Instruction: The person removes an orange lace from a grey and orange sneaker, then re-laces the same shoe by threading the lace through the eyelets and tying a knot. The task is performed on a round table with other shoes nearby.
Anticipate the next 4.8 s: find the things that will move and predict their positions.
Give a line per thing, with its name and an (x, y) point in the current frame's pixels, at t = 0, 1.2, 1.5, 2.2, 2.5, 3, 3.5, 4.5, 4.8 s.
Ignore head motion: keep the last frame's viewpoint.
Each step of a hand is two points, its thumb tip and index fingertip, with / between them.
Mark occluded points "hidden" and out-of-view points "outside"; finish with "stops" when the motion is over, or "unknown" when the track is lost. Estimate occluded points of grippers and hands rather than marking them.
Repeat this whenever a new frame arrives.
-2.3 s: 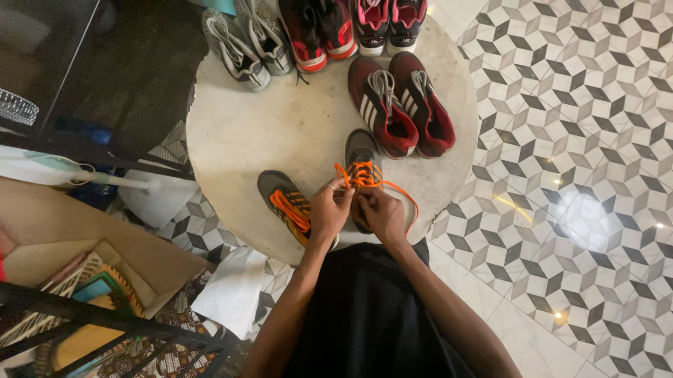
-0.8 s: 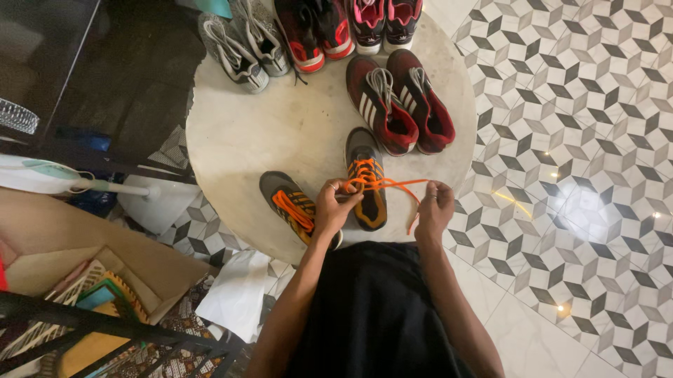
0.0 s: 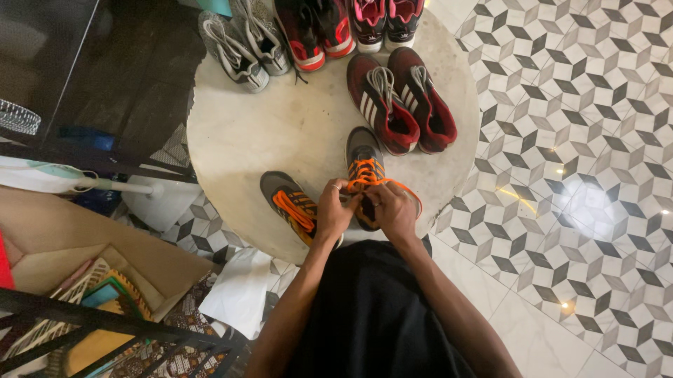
orange shoelace: (367, 177) (367, 178) (369, 180) (369, 179) (369, 177) (367, 179) (370, 180) (396, 180) (398, 178)
left hand: (359, 196)/(350, 187) (357, 194)/(350, 184) (358, 195)/(353, 183) (358, 196)/(350, 183) (358, 198)/(350, 185) (358, 197)/(351, 186) (359, 198)/(351, 183) (399, 174)/(407, 159) (401, 173)/(410, 163)
right hand: (373, 196)/(371, 190) (385, 228)/(391, 227) (381, 199)/(388, 197) (371, 232)/(380, 225) (381, 199)/(386, 195) (383, 189)/(386, 188) (393, 183)/(386, 189) (384, 200)/(381, 198) (392, 203)/(388, 196)

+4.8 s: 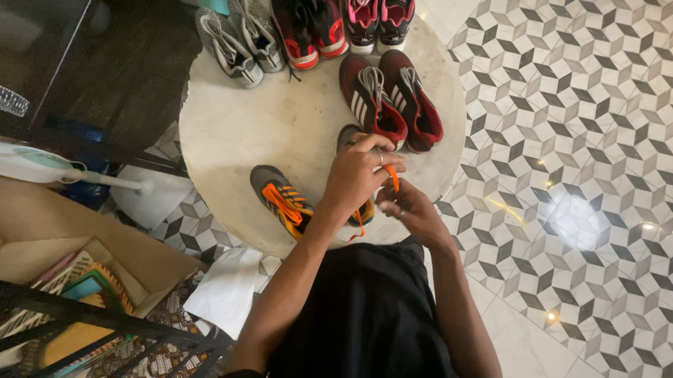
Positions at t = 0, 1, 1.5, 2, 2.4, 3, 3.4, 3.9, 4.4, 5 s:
orange shoelace: (390, 175) (368, 164) (365, 166) (363, 167) (362, 167) (362, 168) (363, 172) (361, 172) (358, 177) (359, 178)
left hand: (393, 170)/(402, 160) (356, 179)/(357, 164) (359, 188)/(359, 180) (363, 189)/(360, 182) (364, 189)/(360, 181) (360, 189)/(357, 186) (356, 187)/(353, 186) (344, 172)/(344, 171) (352, 192)/(345, 190) (351, 217)/(340, 216)
right hand: (384, 200)/(380, 193) (412, 176)/(399, 169) (375, 187)/(379, 180) (376, 184)/(378, 181) (378, 184)/(377, 182) (367, 192)/(370, 181) (366, 193)/(374, 184) (368, 194)/(375, 184) (367, 192)/(375, 180) (369, 191)/(375, 178)

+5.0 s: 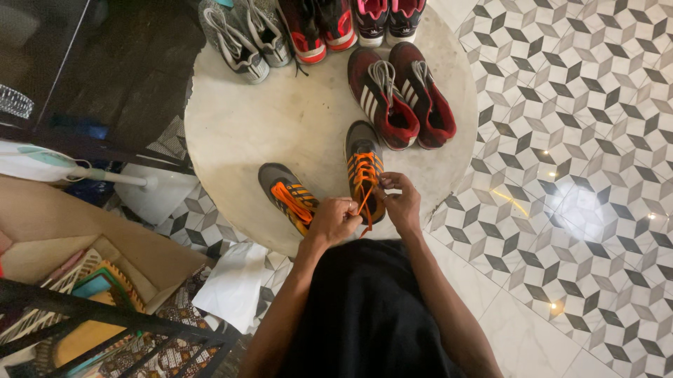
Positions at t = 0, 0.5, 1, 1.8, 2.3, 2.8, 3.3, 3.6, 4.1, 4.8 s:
left hand: (358, 216)/(347, 215) (361, 199)/(363, 219) (370, 188)/(361, 193) (366, 200)/(359, 199) (361, 185)/(357, 185) (362, 170)/(364, 173) (364, 156)/(368, 148) (367, 152)/(371, 146) (348, 143)/(365, 142) (365, 161)/(362, 149)
right hand: (376, 189)/(382, 176) (382, 198)/(374, 184) (379, 191)/(379, 186) (374, 203)/(380, 194) (382, 195)/(378, 190) (386, 183)/(381, 171) (385, 149)/(381, 146) (373, 159)/(369, 150) (371, 165)/(377, 165) (395, 146)/(386, 145)

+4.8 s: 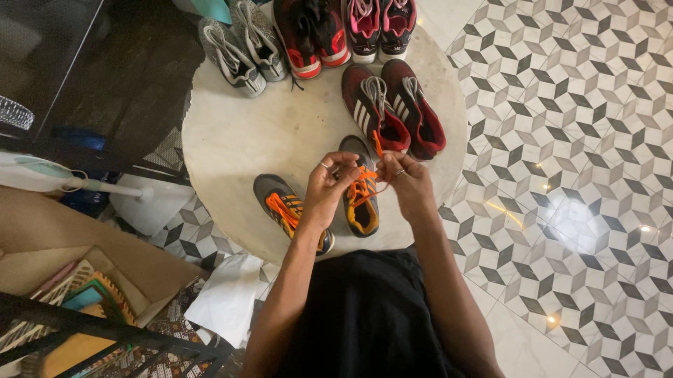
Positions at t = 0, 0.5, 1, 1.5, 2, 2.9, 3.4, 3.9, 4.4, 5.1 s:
orange shoelace: (366, 178) (362, 176) (367, 174) (374, 177) (366, 189) (360, 191) (357, 184) (358, 187) (358, 186) (358, 180)
left hand: (359, 170)/(357, 159) (359, 164)/(349, 162) (361, 172)/(350, 160) (372, 179)/(371, 166) (364, 175)/(374, 170) (276, 198)/(273, 192) (354, 199)/(349, 186) (342, 197)/(341, 198) (341, 198)/(337, 198) (350, 188)/(354, 187)
right hand: (389, 156)/(380, 156) (367, 181)/(358, 171) (381, 166)/(370, 170) (387, 170)/(381, 175) (376, 182)/(369, 173) (434, 188)/(446, 182) (369, 201)/(366, 184) (374, 197)/(373, 190) (375, 196)/(375, 190) (375, 194)/(370, 192)

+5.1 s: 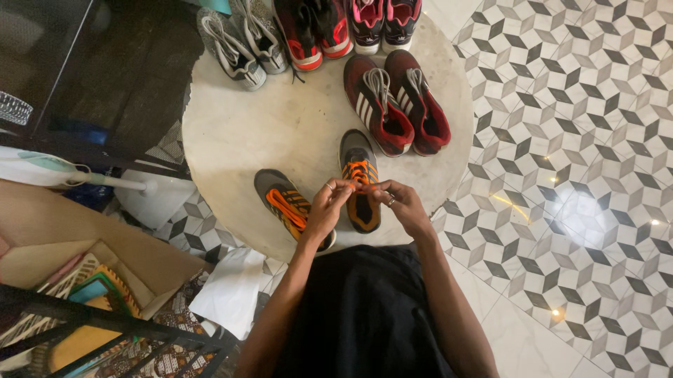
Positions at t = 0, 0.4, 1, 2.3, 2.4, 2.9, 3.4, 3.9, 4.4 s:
left hand: (350, 186)/(354, 185) (359, 188)/(359, 185) (362, 190)/(366, 183) (355, 188)/(343, 176) (355, 186)/(343, 178) (352, 183)/(355, 180) (352, 187)/(352, 187) (341, 198)/(338, 198) (338, 198)/(335, 196)
right hand: (376, 192)/(370, 190) (372, 187)/(370, 186) (371, 189)/(365, 187) (368, 187)/(364, 189) (366, 191)/(366, 187) (366, 196)/(370, 193) (369, 196)/(369, 191) (382, 191)/(384, 193) (385, 190)/(386, 192)

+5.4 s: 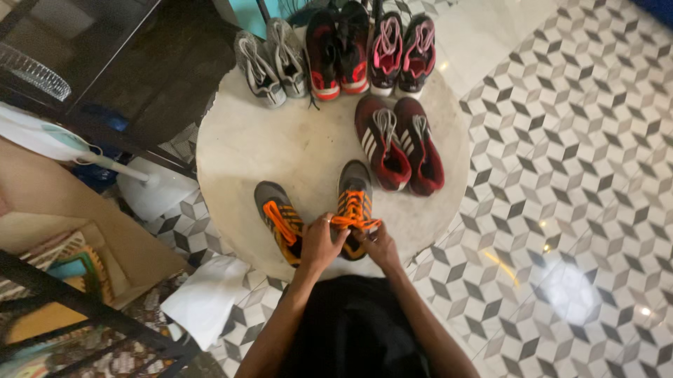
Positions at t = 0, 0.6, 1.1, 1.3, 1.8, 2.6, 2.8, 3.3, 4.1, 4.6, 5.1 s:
grey and orange sneaker: (354, 208) (359, 213) (350, 181) (347, 171) (322, 157) (251, 73) (223, 35) outside outside outside outside
orange shoelace: (354, 216) (360, 221) (353, 191) (351, 181) (329, 164) (259, 76) (228, 36) outside outside outside outside
left hand: (347, 230)/(332, 215) (353, 232)/(340, 225) (350, 207)/(342, 201) (348, 197)/(335, 191) (329, 185)/(311, 172) (266, 101)/(246, 93) (237, 55)/(225, 53) (235, 17)/(213, 3) (241, 20)/outside (244, 15)/outside (244, 13)/outside
right hand: (357, 234)/(370, 223) (372, 238)/(376, 238) (378, 205)/(377, 189) (374, 197)/(365, 188) (359, 177)/(350, 166) (272, 117)/(291, 82) (249, 72)/(263, 41) (228, 2)/outside outside outside outside

